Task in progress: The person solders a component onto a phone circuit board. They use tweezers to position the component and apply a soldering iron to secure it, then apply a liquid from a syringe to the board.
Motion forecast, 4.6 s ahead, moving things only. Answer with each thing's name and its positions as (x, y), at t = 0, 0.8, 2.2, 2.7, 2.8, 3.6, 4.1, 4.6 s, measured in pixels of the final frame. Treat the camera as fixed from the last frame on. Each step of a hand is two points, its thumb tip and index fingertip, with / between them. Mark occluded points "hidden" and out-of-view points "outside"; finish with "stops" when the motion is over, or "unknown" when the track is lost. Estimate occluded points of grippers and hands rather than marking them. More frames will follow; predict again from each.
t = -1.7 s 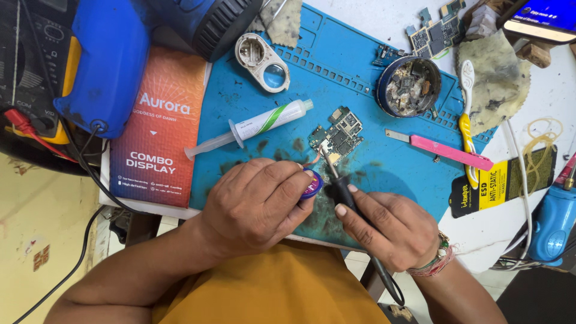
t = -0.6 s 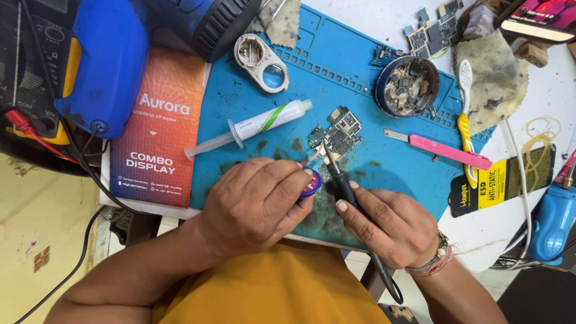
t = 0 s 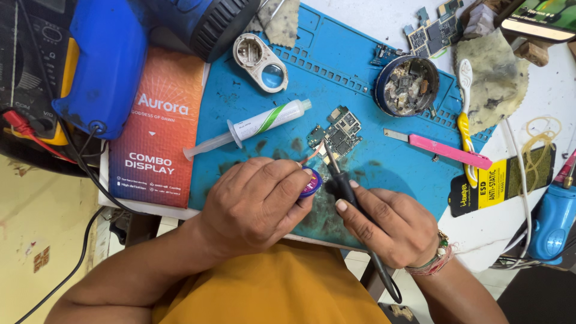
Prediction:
right hand: (348, 208)/(343, 196) (348, 212)/(342, 197) (346, 220)/(342, 205) (347, 218)/(340, 201) (348, 219)/(340, 201) (349, 211)/(341, 197) stops

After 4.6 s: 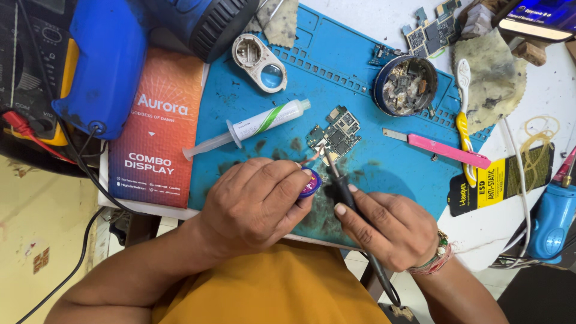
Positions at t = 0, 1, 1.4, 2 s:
black-handled soldering iron: (343, 195) (341, 201) (343, 200) (354, 200)
right hand: (345, 212)/(341, 199) (345, 218)/(341, 205) (346, 220)/(341, 205) (354, 213)/(352, 205)

